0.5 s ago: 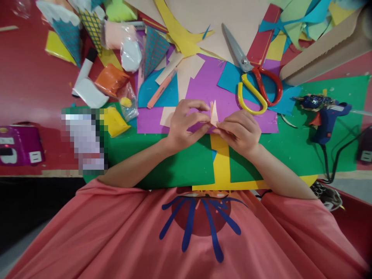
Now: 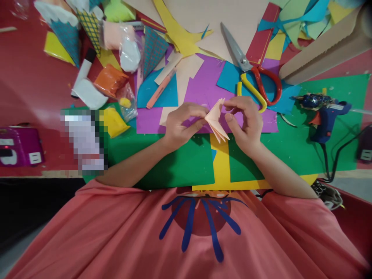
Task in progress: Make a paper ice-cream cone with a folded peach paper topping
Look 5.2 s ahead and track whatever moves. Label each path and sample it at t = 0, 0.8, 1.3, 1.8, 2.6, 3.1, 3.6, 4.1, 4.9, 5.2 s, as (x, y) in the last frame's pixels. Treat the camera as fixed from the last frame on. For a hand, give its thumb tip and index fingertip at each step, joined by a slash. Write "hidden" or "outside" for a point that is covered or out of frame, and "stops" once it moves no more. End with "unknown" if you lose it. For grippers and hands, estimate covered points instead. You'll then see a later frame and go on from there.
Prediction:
folded peach paper: (216, 119) (215, 125) (211, 125) (210, 130) (210, 132) (210, 133) (212, 130) stops
left hand: (207, 121)/(208, 118) (210, 126)/(215, 122) (211, 123)/(207, 125) (213, 126)/(209, 126) (213, 128)/(209, 127) (212, 128)/(209, 130) (216, 135)/(212, 127) (213, 130)/(211, 130) (215, 132)/(212, 131) (217, 132)/(212, 129)
right hand: (226, 115)/(222, 105) (226, 110)/(227, 112) (211, 131)/(213, 118) (211, 127)/(213, 129) (213, 128)/(214, 130) (213, 129)/(213, 132) (215, 129)/(214, 130) (216, 131)/(214, 131) stops

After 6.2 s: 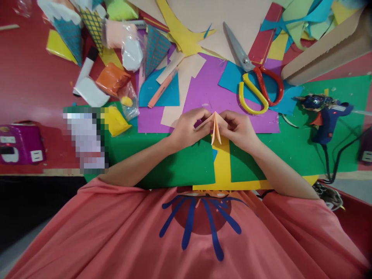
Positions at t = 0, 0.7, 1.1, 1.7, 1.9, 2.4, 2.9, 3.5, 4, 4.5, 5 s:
left hand: (219, 124)/(212, 125) (217, 123)/(207, 126) (215, 122)/(208, 124) (213, 125)/(207, 127) (213, 126)/(210, 124) (214, 129)/(210, 129) stops
right hand: (211, 126)/(216, 127) (214, 126)/(221, 127) (213, 124)/(224, 127) (216, 126)/(218, 127) (216, 127)/(217, 128) (217, 128)/(218, 131) stops

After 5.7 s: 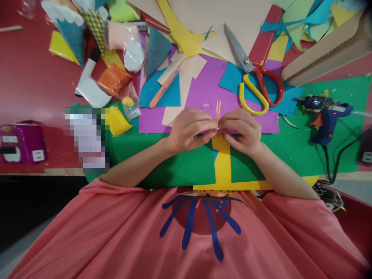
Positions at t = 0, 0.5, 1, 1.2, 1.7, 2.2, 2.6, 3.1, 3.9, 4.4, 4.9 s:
left hand: (215, 135)/(215, 127) (216, 130)/(216, 124) (220, 135)/(218, 120) (219, 130)/(215, 122) (218, 134)/(216, 124) (219, 130)/(215, 125) (218, 131)/(216, 128) (220, 132)/(214, 125) (220, 134)/(214, 126) stops
right hand: (221, 130)/(216, 129) (221, 128)/(218, 126) (222, 127)/(218, 126) (223, 128)/(218, 126) (223, 128)/(218, 126) (223, 128)/(218, 125) (222, 129)/(215, 128) (223, 130)/(217, 128) (219, 131)/(215, 130) (219, 130)/(215, 131) (214, 134)/(208, 118)

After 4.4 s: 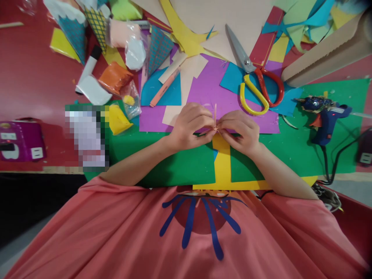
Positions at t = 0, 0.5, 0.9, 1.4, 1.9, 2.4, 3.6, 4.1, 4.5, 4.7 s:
folded peach paper: (216, 125) (214, 126) (215, 126) (210, 133) (221, 122) (218, 120) (210, 121) (219, 116) stops
left hand: (221, 137)/(214, 128) (216, 127)/(212, 128) (213, 121)/(211, 125) (212, 121)/(207, 125) (214, 123)/(203, 129) (215, 121)/(204, 129) (218, 114)/(204, 120) (217, 118)/(210, 123) (217, 120)/(213, 120) (218, 119)/(213, 117)
right hand: (220, 130)/(216, 130) (214, 133)/(209, 117) (214, 128)/(215, 130) (208, 135)/(220, 138) (219, 118)/(226, 124) (214, 124)/(222, 127) (212, 126)/(218, 128) (217, 119)/(220, 125) (217, 120)/(217, 122) (214, 119)/(214, 119)

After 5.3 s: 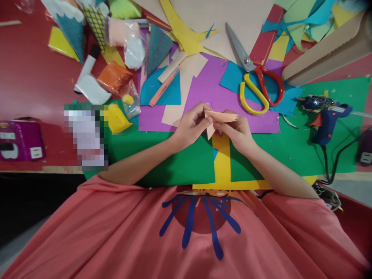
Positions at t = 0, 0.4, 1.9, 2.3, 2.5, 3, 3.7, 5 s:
folded peach paper: (217, 119) (217, 120) (222, 116) (224, 119) (225, 125) (220, 123) (217, 117) (219, 119)
left hand: (219, 116)/(211, 120) (213, 110)/(209, 120) (217, 115)/(215, 114) (217, 118)/(217, 116) (215, 122)/(216, 120) (210, 122)/(211, 125) (216, 119)/(213, 120) (216, 124)/(208, 129)
right hand: (214, 123)/(216, 126) (213, 124)/(215, 129) (219, 117)/(226, 117) (222, 117)/(228, 114) (224, 118)/(226, 119) (225, 113)/(219, 111) (222, 115)/(219, 116) (222, 116)/(224, 113)

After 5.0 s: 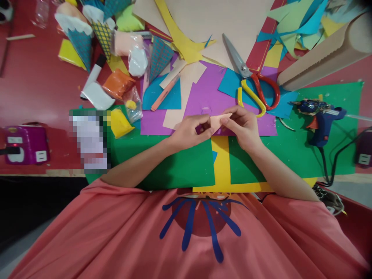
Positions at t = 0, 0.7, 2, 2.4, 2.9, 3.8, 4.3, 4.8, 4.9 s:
orange pen with translucent cap: (166, 92) (166, 92) (168, 90) (195, 94) (225, 118) (217, 116) (217, 118) (213, 109) (213, 110)
left hand: (215, 127)/(207, 132) (218, 127)/(208, 138) (175, 88)/(171, 90) (195, 99)/(192, 94) (219, 120)/(214, 114) (216, 117)/(211, 117) (216, 121)/(212, 119) (213, 110)/(203, 112) (214, 112)/(204, 113)
right hand: (220, 120)/(223, 117) (222, 118)/(226, 123) (220, 115)/(224, 123) (218, 120)/(220, 126) (216, 121)/(216, 125) (212, 123)/(217, 111) (212, 123)/(219, 106) (216, 127)/(214, 118) (215, 126)/(212, 121)

